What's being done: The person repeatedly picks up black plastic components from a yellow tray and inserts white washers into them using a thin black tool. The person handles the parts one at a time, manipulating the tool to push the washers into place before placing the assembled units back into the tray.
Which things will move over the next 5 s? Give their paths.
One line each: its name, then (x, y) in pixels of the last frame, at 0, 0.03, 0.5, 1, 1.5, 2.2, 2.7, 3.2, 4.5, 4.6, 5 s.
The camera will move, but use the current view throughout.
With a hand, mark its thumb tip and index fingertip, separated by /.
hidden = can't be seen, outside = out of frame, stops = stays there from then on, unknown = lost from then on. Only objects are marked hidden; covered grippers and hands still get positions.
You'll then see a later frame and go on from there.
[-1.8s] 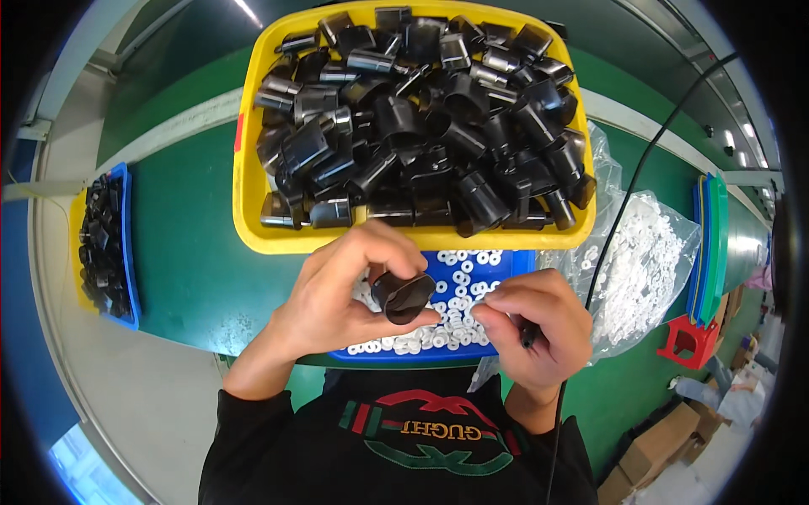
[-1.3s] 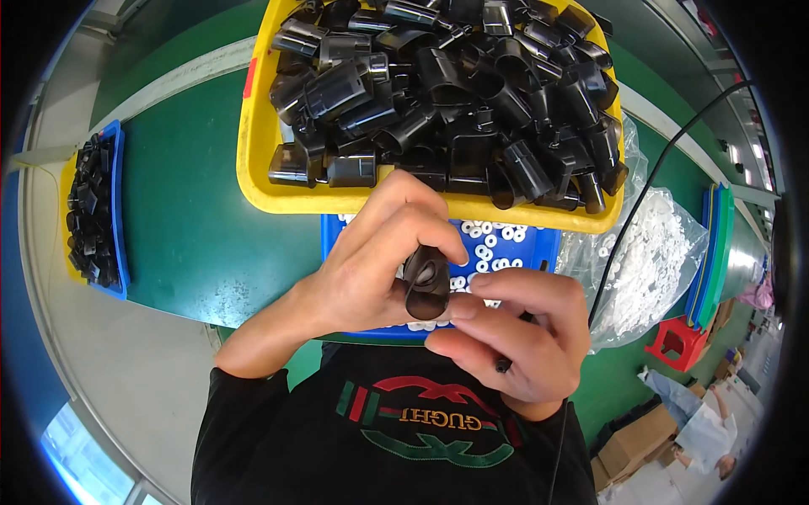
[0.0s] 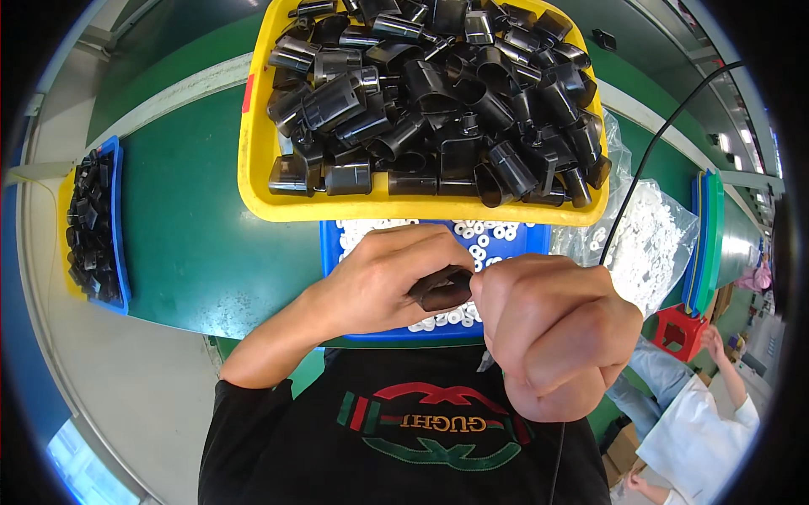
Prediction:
thin black rod tool: (465, 280) (463, 281) hidden hidden hidden (543, 273) (546, 263) (540, 255) (521, 310) (536, 320) (533, 349)
black plastic component: (441, 289) (441, 289) (437, 294) (433, 300) (423, 299) (375, 263) (181, 53) (236, 18) hidden hidden hidden
black plastic component: hidden hidden hidden hidden hidden hidden hidden hidden (413, 263) (428, 267) (442, 290)
white washer: hidden hidden hidden hidden hidden hidden hidden hidden (481, 268) (492, 283) (470, 307)
left hand: (456, 298)/(467, 267) (456, 299)/(467, 268) (451, 311)/(466, 271) (453, 309)/(453, 281) (455, 317)/(446, 285) (415, 278)/(402, 268) (195, 49)/(186, 39) (233, 22)/outside (431, 302)/(424, 228) (438, 297)/(449, 223) (406, 306)/(473, 251)
right hand: (503, 380)/(520, 383) (503, 373)/(519, 381) (478, 339)/(509, 375) (479, 380)/(526, 372) (449, 376)/(501, 386) (524, 363)/(534, 375) (465, 242)/(478, 240) (462, 242)/(471, 238) (483, 280)/(500, 276) (484, 291)/(504, 286) (460, 324)/(476, 306)

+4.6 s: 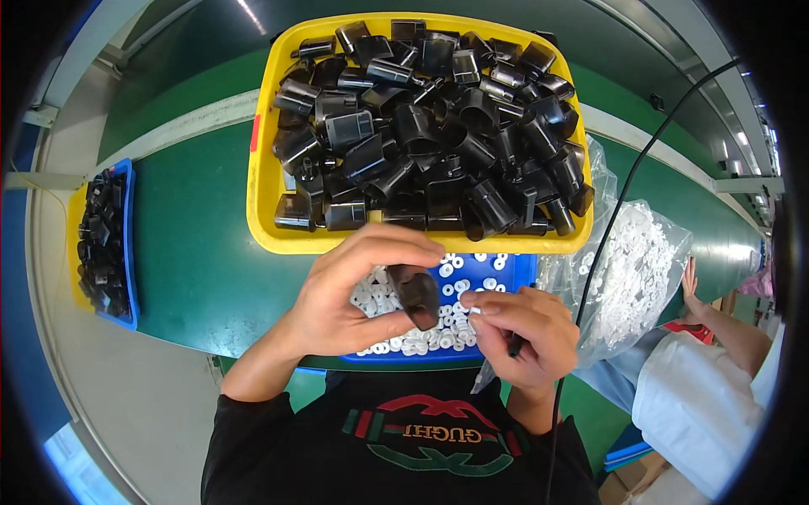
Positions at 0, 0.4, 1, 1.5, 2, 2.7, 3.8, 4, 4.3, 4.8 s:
thin black rod tool: (516, 342) (507, 367) (493, 345) (485, 293) (446, 329) (422, 323) hidden hidden (422, 335) (401, 334)
black plastic component: (415, 295) (417, 313) (398, 310) (399, 311) (405, 319) (400, 326) (387, 329) (386, 325) (386, 332) (375, 338)
white washer: (474, 309) (449, 330) hidden hidden hidden hidden hidden hidden hidden hidden
left hand: (425, 323)/(431, 256) (397, 330)/(455, 280) (391, 338)/(445, 286) (408, 336)/(445, 299) (428, 331)/(443, 298) (431, 350)/(443, 312) (406, 346)/(423, 318) (403, 342)/(418, 315) (406, 355)/(423, 321) (406, 361)/(429, 326)
right hand: (468, 316)/(483, 311) (442, 346)/(452, 329) (426, 342)/(442, 298) (523, 382)/(526, 348) (534, 410)/(540, 422) (483, 403)/(493, 403) (447, 380)/(453, 389) (459, 370)/(464, 383) (502, 436)/(519, 426) (440, 404)/(479, 405)

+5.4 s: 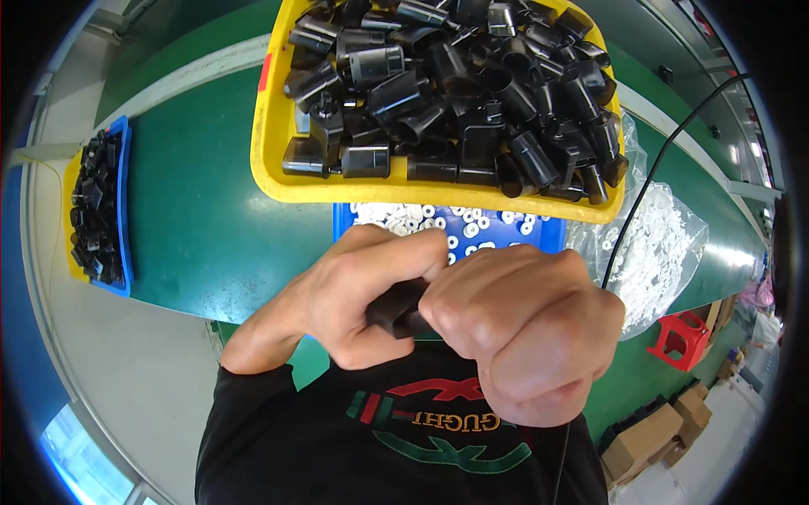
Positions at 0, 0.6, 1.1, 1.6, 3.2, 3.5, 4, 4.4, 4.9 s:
thin black rod tool: hidden hidden (572, 253) (558, 248) (557, 247) (567, 241) (546, 233) (496, 312) (540, 347)
black plastic component: (398, 309) (227, 287) (210, 25) outside outside outside hidden hidden hidden
black plastic component: hidden hidden hidden hidden (586, 229) (421, 226) (427, 266) (424, 261) (465, 297)
white washer: hidden hidden hidden hidden hidden hidden (438, 296) (421, 247) (455, 293)
left hand: (410, 324)/(425, 299) (290, 319)/(266, 256) (233, 24)/(209, 17) outside (567, 240)/(617, 199) (437, 255)/(438, 187) (455, 290)/(442, 233) (457, 288)/(435, 225) (423, 321)/(435, 200)
right hand: (471, 376)/(502, 379) (536, 291)/(523, 292) (492, 239)/(499, 230) (477, 246)/(477, 228) (472, 252)/(485, 248) (466, 267)/(489, 257) (417, 315)/(449, 271) (411, 295)/(444, 230) (455, 314)/(490, 265)

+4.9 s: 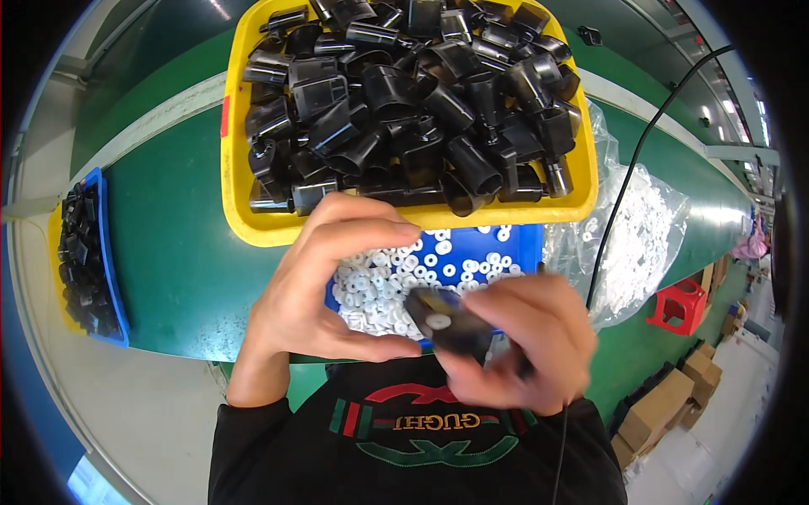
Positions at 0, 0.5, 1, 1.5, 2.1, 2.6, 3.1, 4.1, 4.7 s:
thin black rod tool: (525, 362) (495, 347) (501, 366) (514, 275) (432, 325) (412, 331) hidden hidden hidden
black plastic component: (447, 323) (425, 300) (429, 321) (405, 316) (419, 315) (436, 317) (419, 310) (420, 301) (330, 294)
white washer: (437, 321) (431, 298) hidden hidden hidden hidden hidden hidden hidden
left hand: (411, 345)/(408, 234) (412, 332)/(450, 240) (424, 354)/(445, 248) (426, 321)/(436, 296) (437, 321)/(434, 293) (437, 323)/(438, 295) (432, 317)/(423, 285) (440, 316)/(426, 282) (354, 281)/(356, 273)
right hand: (441, 337)/(467, 294) (432, 321)/(442, 280) (434, 340)/(442, 297) (484, 308)/(475, 293) (433, 441)/(497, 423) (436, 422)/(491, 421) (411, 364)/(445, 392) (422, 339)/(463, 361) (487, 335)/(490, 327)

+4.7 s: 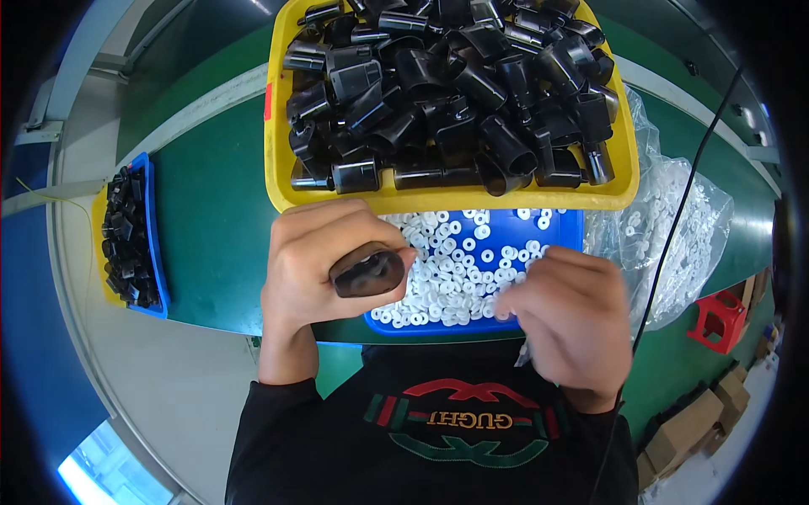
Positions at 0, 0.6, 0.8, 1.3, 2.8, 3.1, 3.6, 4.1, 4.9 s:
thin black rod tool: hidden (573, 246) (566, 239) (558, 235) (557, 327) (574, 373) hidden hidden (691, 397)
black plastic component: (367, 270) (249, 20) (263, 10) outside hidden hidden hidden hidden hidden
left hand: (390, 258)/(391, 249) (267, 18)/(247, 11) (282, 10)/(269, 7) outside (450, 474)/(467, 448) (410, 480)/(440, 456) (408, 457)/(467, 425) (410, 133)/(456, 57) (331, 74)/(359, 49)
right hand: (519, 323)/(522, 314) (486, 258)/(492, 241) (481, 262)/(490, 257) (482, 265)/(483, 257) (462, 351)/(451, 334) (473, 374)/(455, 351) (464, 385)/(442, 361) (535, 320)/(516, 272) unknown

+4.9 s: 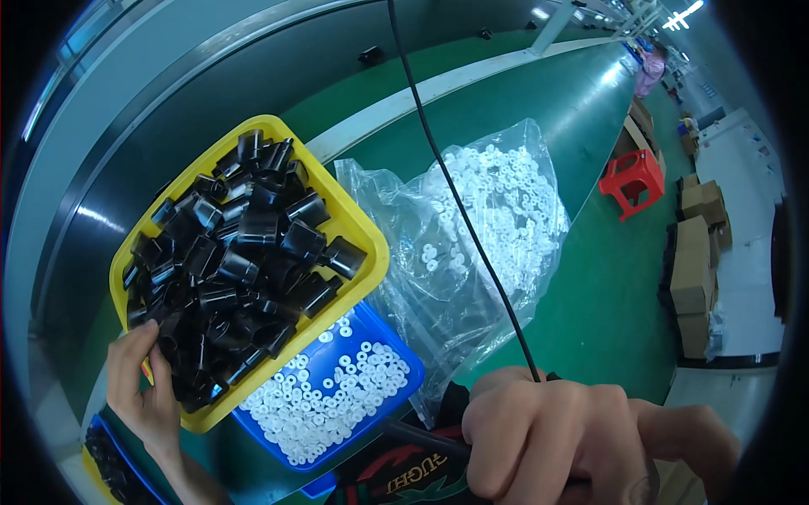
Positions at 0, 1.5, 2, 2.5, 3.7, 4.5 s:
thin black rod tool: (436, 443) (414, 340) (353, 437) (324, 450) (324, 459) (243, 456)
black plastic component: hidden (208, 417) (245, 424) (250, 433) (268, 439) (290, 433)
white washer: hidden hidden (302, 432) (246, 428) hidden hidden
left hand: (150, 350)/(149, 331) (223, 437)/(208, 389) (275, 435)/(207, 395) (285, 438)/(198, 407) (271, 459)/(217, 411) (309, 431)/(289, 415)

